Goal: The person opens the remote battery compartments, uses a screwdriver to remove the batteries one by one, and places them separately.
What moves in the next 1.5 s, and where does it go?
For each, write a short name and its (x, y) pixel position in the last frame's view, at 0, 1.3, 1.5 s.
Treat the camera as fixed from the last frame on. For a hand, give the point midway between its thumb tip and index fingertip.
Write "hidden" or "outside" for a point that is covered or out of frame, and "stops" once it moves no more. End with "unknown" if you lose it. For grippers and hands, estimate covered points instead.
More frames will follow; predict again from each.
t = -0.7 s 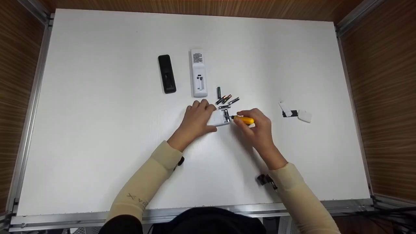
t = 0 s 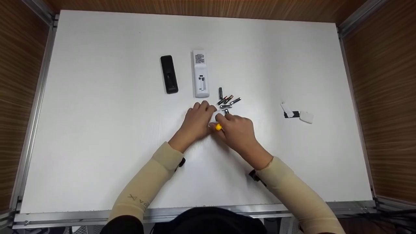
yellow-handled screwdriver: (220, 125) (232, 130) (235, 126)
right hand: (219, 122) (230, 125) (233, 121)

